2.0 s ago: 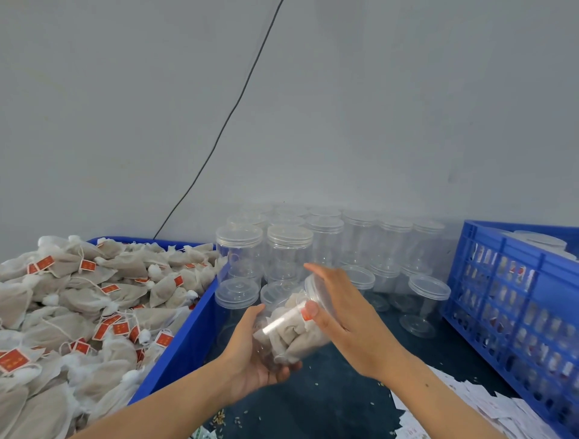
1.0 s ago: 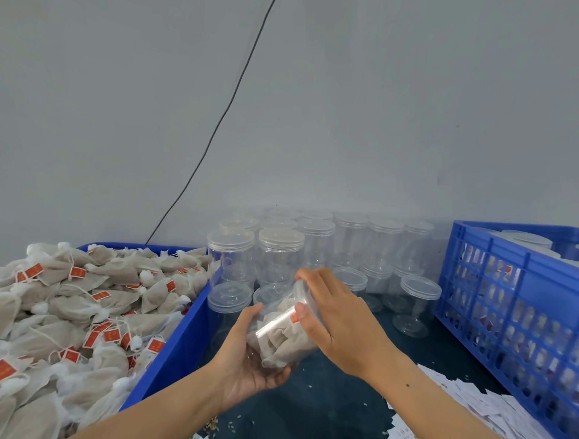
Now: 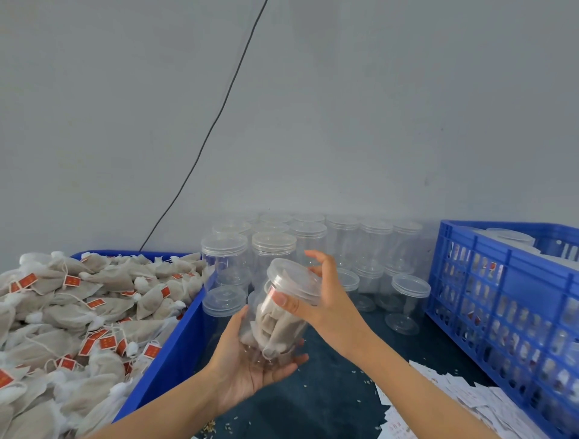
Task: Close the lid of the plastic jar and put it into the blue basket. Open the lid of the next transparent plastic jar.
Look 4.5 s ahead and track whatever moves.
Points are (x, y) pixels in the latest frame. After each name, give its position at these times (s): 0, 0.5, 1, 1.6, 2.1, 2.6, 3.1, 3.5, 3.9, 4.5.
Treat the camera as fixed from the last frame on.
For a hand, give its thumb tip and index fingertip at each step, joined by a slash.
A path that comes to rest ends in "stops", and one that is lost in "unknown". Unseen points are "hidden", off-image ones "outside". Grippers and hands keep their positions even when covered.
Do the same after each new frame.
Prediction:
clear lidded plastic jar of tea bags: (283, 310) (325, 328) (390, 310) (571, 210) outside outside outside hidden hidden hidden
left hand: (255, 305)/(294, 329) (313, 335)/(306, 299) (412, 322)/(376, 265) outside/(555, 152) outside outside outside outside/(572, 278) (404, 263)/(404, 264) (244, 274)/(250, 269)
right hand: (275, 296)/(300, 247) (306, 308)/(334, 255) (371, 284)/(392, 241) (550, 178)/outside outside outside outside outside/(567, 218) (421, 251)/(408, 249) (327, 281)/(320, 275)

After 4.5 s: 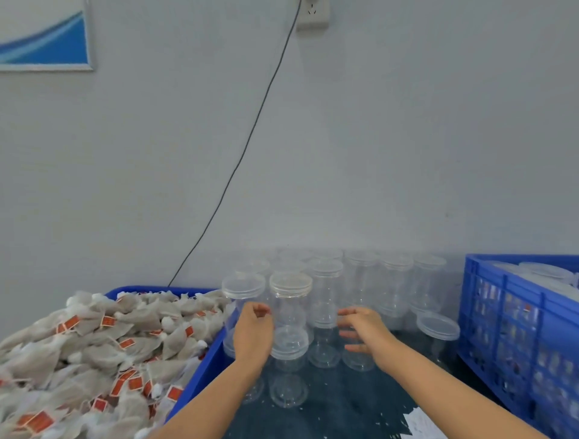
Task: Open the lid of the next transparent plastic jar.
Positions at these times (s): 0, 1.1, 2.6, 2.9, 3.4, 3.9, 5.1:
clear plastic jar: (290, 307) (319, 347) (300, 399) (302, 395) (307, 393) (309, 399) (300, 422)
clear round plastic lid: (290, 282) (328, 316) (318, 387) (322, 384) (326, 377) (334, 392) (360, 438)
left hand: (261, 315)/(266, 310) (327, 365)/(300, 316) outside/(304, 376) outside/(305, 367) (315, 436)/(308, 375) outside/(310, 373) outside/(299, 390)
right hand: (343, 322)/(337, 315) (314, 354)/(333, 313) (309, 381)/(312, 357) (308, 371)/(310, 358) (323, 413)/(304, 346) (309, 388)/(309, 356) outside/(358, 411)

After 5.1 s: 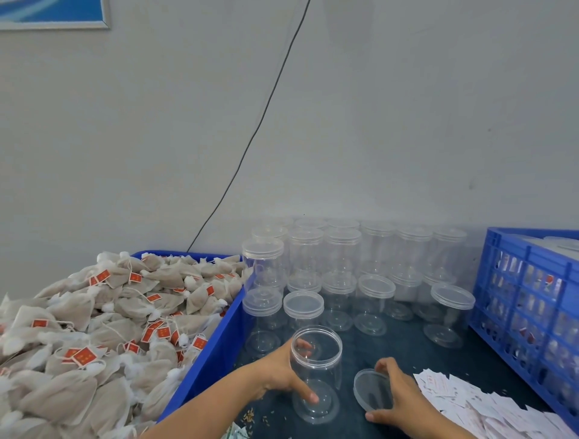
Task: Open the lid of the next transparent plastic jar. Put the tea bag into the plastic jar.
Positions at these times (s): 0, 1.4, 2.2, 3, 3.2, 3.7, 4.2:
bunch of white tea bags with red tags: hidden hidden (193, 299) (199, 304) (192, 296) (193, 309) (181, 315)
left hand: (321, 397)/(316, 347) (175, 317)/(188, 307) (184, 305)/(191, 311) (156, 278)/(154, 284) (188, 290)/(192, 288) (166, 306)/(170, 293) (180, 296)/(179, 294)
right hand: (358, 415)/(372, 369) (244, 308)/(234, 304) (175, 297)/(184, 282) (188, 285)/(199, 274) (175, 282)/(178, 277) (185, 292)/(187, 293) (159, 313)/(162, 291)

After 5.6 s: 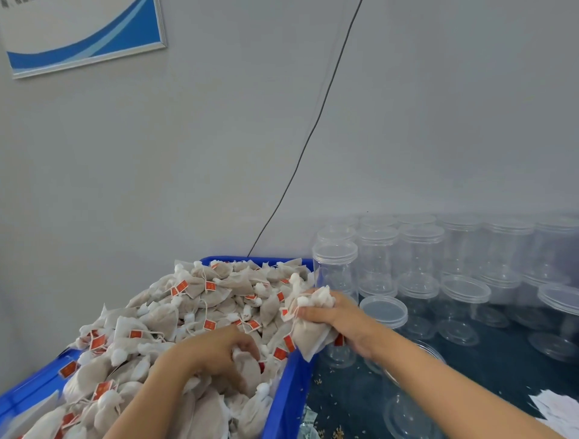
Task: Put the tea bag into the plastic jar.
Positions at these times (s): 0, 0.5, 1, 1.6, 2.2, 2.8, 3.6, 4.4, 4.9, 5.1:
bunch of white tea bags with red tags: (310, 321) (433, 315) (508, 353) (490, 351) (470, 337) (471, 328) (467, 330) (417, 367) (415, 395) (417, 392)
white tea bag: (244, 367) (285, 313) (432, 361) (445, 422) (445, 422) (445, 422) (445, 422) hidden hidden hidden
left hand: (248, 388)/(260, 359) (283, 304)/(279, 307) (418, 346)/(414, 334) (429, 314)/(429, 318) (448, 329)/(450, 302) (435, 332)/(432, 320) (420, 340)/(410, 336) (367, 325)/(391, 340) (347, 356)/(359, 370) (343, 371)/(354, 383)
right hand: (293, 312)/(294, 299) (414, 309)/(398, 297) (485, 342)/(473, 331) (464, 336)/(452, 327) (444, 324)/(436, 307) (449, 300)/(448, 302) (458, 340)/(444, 307) (409, 350)/(399, 341) (412, 365)/(409, 368) (417, 358)/(409, 363)

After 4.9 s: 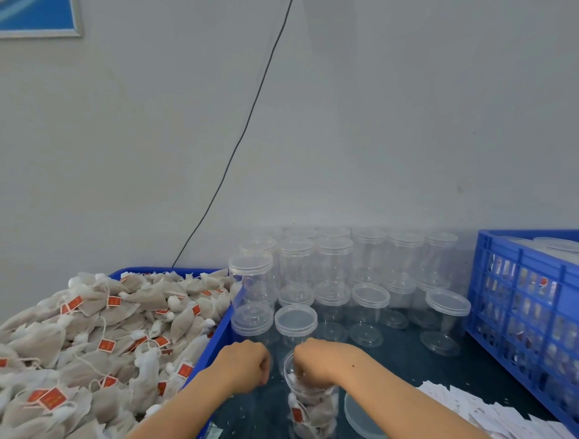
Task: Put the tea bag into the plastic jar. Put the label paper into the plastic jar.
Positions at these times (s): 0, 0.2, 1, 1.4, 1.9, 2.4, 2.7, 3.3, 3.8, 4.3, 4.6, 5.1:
clear plastic jar: (312, 398) (312, 398) (312, 398) (312, 398) (312, 398) (312, 398) (314, 399) (314, 395) (317, 388) (316, 381) (313, 380) (312, 384)
small green and white sachet: hidden hidden hidden outside (288, 352) (295, 369) (299, 380) (307, 400) (308, 395) stops
white paper label: hidden hidden (431, 426) (431, 426) (431, 426) (431, 426) (431, 426) (427, 423) (409, 368) (319, 373) (314, 371) (313, 372)
left hand: (254, 367)/(265, 380) (249, 383)/(260, 393) outside outside (291, 348)/(280, 348) (317, 351)/(314, 327) (329, 408)/(303, 330) (328, 424)/(306, 366) (327, 420)/(310, 360) (329, 416)/(315, 344) (332, 415)/(313, 340) (329, 419)/(314, 344)
right hand: (311, 370)/(310, 373) (315, 363)/(309, 369) (372, 350)/(347, 357) (387, 380)/(361, 383) (395, 377)/(371, 378) (431, 388)/(409, 387) (421, 414)/(413, 393) (420, 433)/(418, 406) (406, 353)/(412, 368) (314, 356)/(309, 356) (314, 354)/(308, 341) (324, 376)/(310, 367)

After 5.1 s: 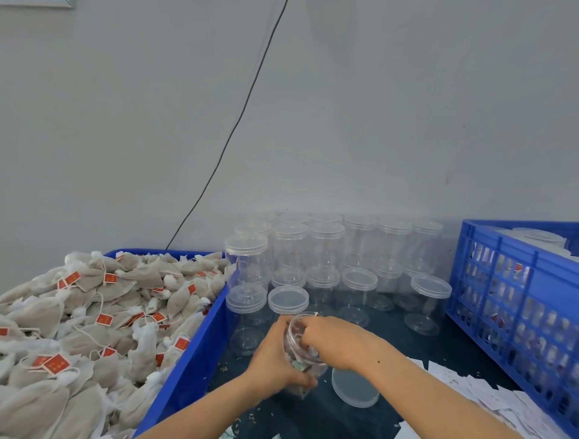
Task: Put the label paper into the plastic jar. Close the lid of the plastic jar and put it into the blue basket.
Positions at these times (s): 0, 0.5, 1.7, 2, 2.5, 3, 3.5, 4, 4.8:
clear plastic jar: (303, 356) (304, 353) (310, 359) (310, 347) (306, 323) (310, 328) (312, 328) (314, 331) (310, 340)
clear round plastic lid: (355, 386) (354, 383) (321, 332) (322, 316) (351, 279) (370, 267) (370, 289) (363, 274) (331, 307)
bunch of white tea bags with red tags: (301, 359) (300, 360) (307, 364) (308, 352) (298, 331) (300, 334) (301, 335) (304, 339) (306, 345)
left hand: (318, 386)/(306, 320) (314, 381)/(299, 322) (325, 384)/(313, 325) (330, 367)/(314, 316) (284, 300)/(309, 326) (289, 305)/(310, 332) (289, 308)/(311, 335) (291, 311)/(316, 341) (298, 318)/(323, 358)
right hand: (315, 348)/(301, 341) (331, 384)/(342, 337) (299, 346)/(300, 302) (300, 322)/(302, 281) (326, 277)/(322, 255) (359, 245)/(344, 241) (354, 257)/(342, 272) (344, 249)/(338, 250) (314, 300)/(300, 277)

